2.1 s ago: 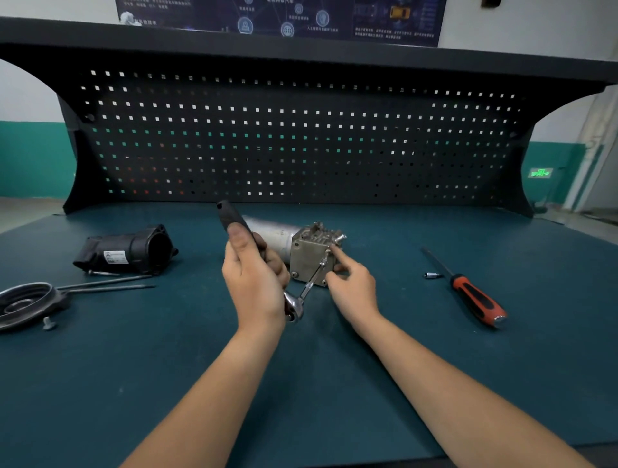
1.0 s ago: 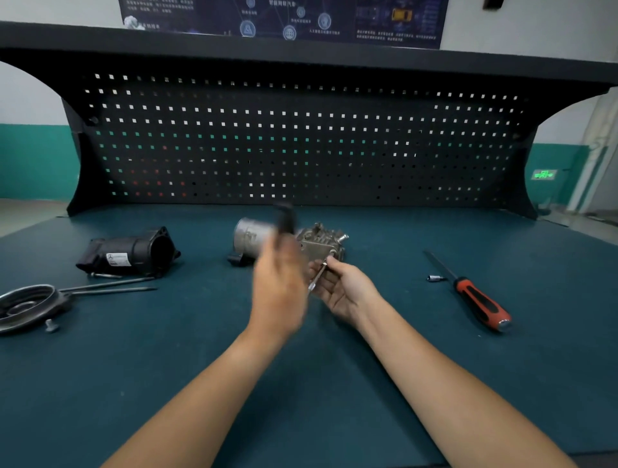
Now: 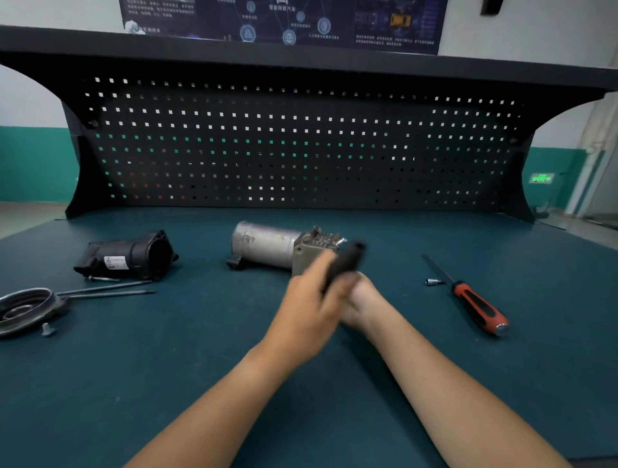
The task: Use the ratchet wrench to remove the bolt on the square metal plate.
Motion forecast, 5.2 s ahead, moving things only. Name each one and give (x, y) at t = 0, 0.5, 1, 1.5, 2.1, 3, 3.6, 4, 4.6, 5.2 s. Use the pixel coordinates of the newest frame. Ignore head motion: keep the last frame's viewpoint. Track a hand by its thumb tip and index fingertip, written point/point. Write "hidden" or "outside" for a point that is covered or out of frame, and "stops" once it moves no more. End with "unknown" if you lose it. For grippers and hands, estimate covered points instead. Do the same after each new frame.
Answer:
ratchet wrench with black handle and extension: (330, 278) (337, 288) (278, 278) (360, 307) (330, 288) (319, 278) (290, 275) (292, 274) (338, 280) (340, 301)
left hand: (361, 274)/(353, 273) (364, 283)/(352, 286) (242, 224)/(268, 254) (385, 312)/(366, 295) (360, 278)/(345, 287) (338, 274)/(338, 281) (293, 248)/(301, 266) (270, 225)/(290, 250) (362, 267)/(357, 282) (362, 300)/(350, 299)
right hand: (330, 265)/(318, 268) (325, 269)/(318, 274) (327, 264)/(309, 266) (333, 275)/(327, 277) (327, 270)/(317, 270) (318, 270)/(314, 270) (317, 262)/(313, 264) (323, 258)/(315, 263) (333, 269)/(324, 268) (320, 262)/(312, 265)

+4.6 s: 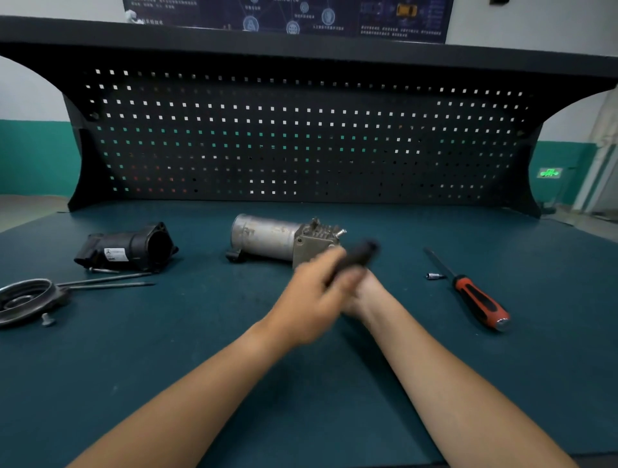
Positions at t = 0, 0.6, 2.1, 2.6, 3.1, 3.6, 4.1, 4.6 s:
ratchet wrench with black handle and extension: (336, 273) (339, 294) (270, 279) (323, 262) (284, 268) (266, 265) (224, 266) (234, 265)
left hand: (359, 259)/(354, 275) (359, 292)/(348, 291) (215, 231)/(250, 249) (346, 248)/(344, 262) (279, 212)/(293, 247) (235, 210)/(257, 238) (185, 191)/(217, 225) (194, 194)/(230, 231)
right hand: (333, 262)/(323, 261) (319, 255)/(311, 257) (327, 251)/(310, 254) (329, 255)/(320, 260) (322, 255)/(315, 261) (337, 262)/(334, 234) (323, 261)/(318, 238) (321, 266)/(314, 268)

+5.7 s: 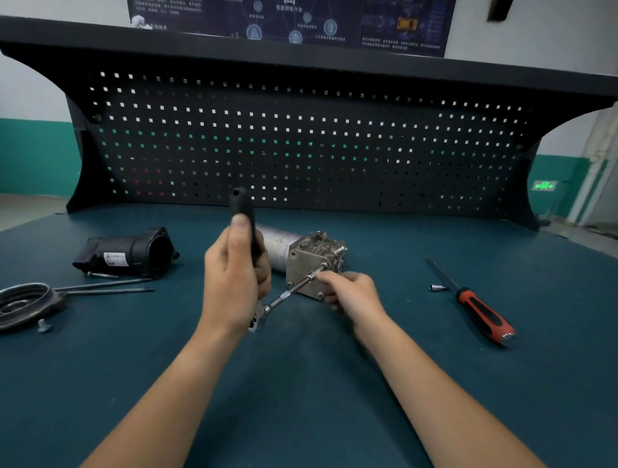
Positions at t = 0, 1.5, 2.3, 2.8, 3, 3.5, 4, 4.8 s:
ratchet wrench with black handle and extension: (253, 270) (240, 279) (279, 282) (279, 276) (302, 274) (248, 284) (297, 286) (336, 322)
left hand: (237, 212)/(254, 250) (193, 221)/(228, 248) (269, 212)/(279, 253) (288, 234)/(289, 263) (324, 264)/(319, 282) (200, 226)/(235, 252) (320, 280)/(316, 301) (363, 322)/(348, 318)
right hand: (317, 275)/(320, 281) (321, 285)/(314, 284) (317, 269)/(306, 268) (313, 272)/(307, 273) (312, 272)/(304, 274) (313, 275)/(303, 275) (312, 274)/(304, 278) (311, 275)/(301, 280)

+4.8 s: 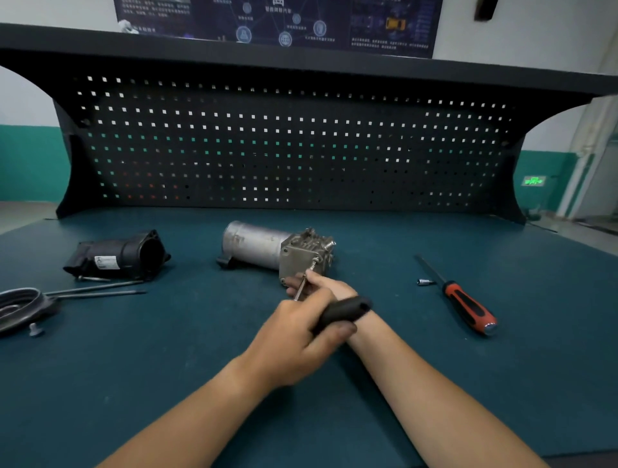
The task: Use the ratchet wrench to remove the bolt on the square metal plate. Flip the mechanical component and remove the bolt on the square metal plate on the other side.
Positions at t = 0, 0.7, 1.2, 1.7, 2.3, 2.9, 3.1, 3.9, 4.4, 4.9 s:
ratchet wrench with black handle and extension: (323, 317) (256, 280) (267, 280) (262, 281) (222, 285) (204, 318) (201, 324) (181, 339) stops
short silver bolt: (316, 260) (316, 260) (316, 260) (316, 260) (316, 260) (277, 276) (271, 287) (243, 306) (131, 322) (15, 339)
left hand: (346, 314)/(334, 311) (229, 220)/(259, 261) (250, 240)/(267, 269) (244, 239)/(266, 270) (210, 211)/(224, 247) (211, 259)/(204, 287) (217, 274)/(206, 291) (246, 310)/(244, 310) outside (12, 328)/(2, 315)
right hand: (300, 273)/(290, 277) (300, 268)/(297, 275) (299, 270)/(295, 278) (300, 271)/(296, 276) (313, 252)/(305, 263) (275, 280)/(271, 281) (268, 292)/(266, 289) (253, 307)/(252, 313) (245, 336)/(242, 328) (246, 328)/(244, 323)

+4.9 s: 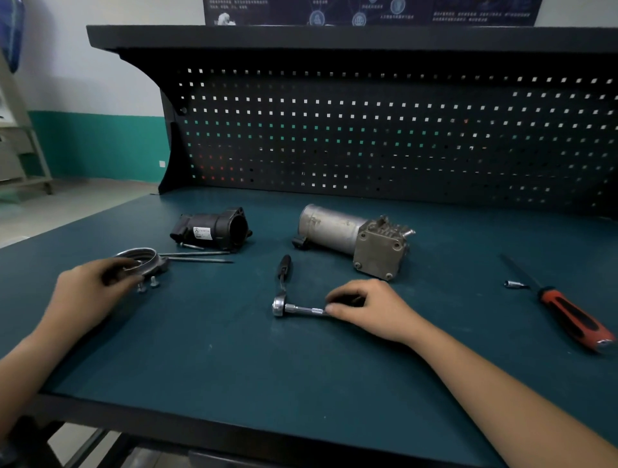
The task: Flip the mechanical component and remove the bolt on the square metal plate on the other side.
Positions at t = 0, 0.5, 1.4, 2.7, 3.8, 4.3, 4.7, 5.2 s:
ratchet wrench with black handle and extension: (282, 297) (307, 308) (227, 289) stops
silver cylindrical motor with square-plated gearbox: (352, 237) (352, 237) (352, 237) (356, 250) (351, 221) (348, 219) (346, 216) (332, 218)
left hand: (139, 278)/(132, 267) (326, 308)/(332, 287) (311, 241)/(290, 228) (304, 267)/(288, 241) (320, 247)/(301, 213) (321, 237)/(301, 210) (322, 226)/(302, 227) (303, 212)/(292, 226)
right hand: (324, 305)/(321, 300) (407, 253)/(409, 253) (377, 250)/(403, 227) (389, 237)/(417, 225) (388, 170)/(395, 183) (376, 175)/(387, 171) (368, 167)/(369, 168) (336, 173)/(339, 178)

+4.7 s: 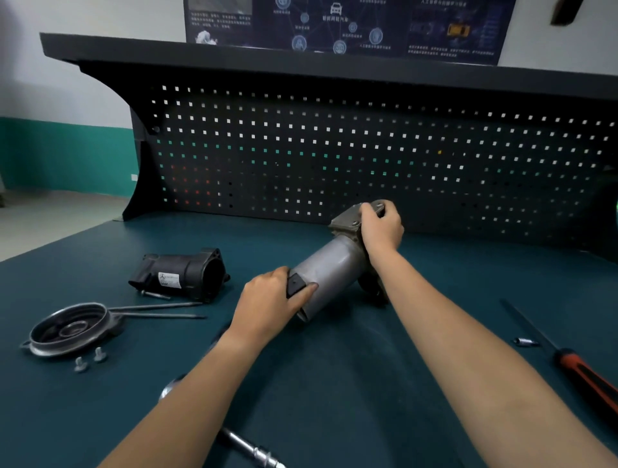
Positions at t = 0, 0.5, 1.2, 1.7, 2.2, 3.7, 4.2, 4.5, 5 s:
ratchet wrench with black handle and extension: (178, 386) (178, 386) (178, 386) (178, 386) (178, 386) (301, 323) (227, 356) (226, 381) (248, 398)
silver cylindrical motor with square-plated gearbox: (340, 262) (322, 261) (310, 269) (351, 275) (343, 306) (387, 316) stops
left hand: (314, 278)/(290, 276) (292, 259)/(278, 274) (282, 256)/(282, 274) (381, 307)/(374, 330) outside/(306, 384) (239, 279)/(257, 291) (72, 312)/(151, 316) (130, 288)/(187, 349) (190, 329)/(236, 393)
right hand: (364, 207)/(364, 208) (327, 209)/(329, 215) (297, 223)/(310, 212) (327, 292)/(363, 262) (350, 336)/(340, 261) (316, 325)/(311, 322) (253, 366)/(252, 358) (282, 313)/(273, 309) (302, 323)/(294, 322)

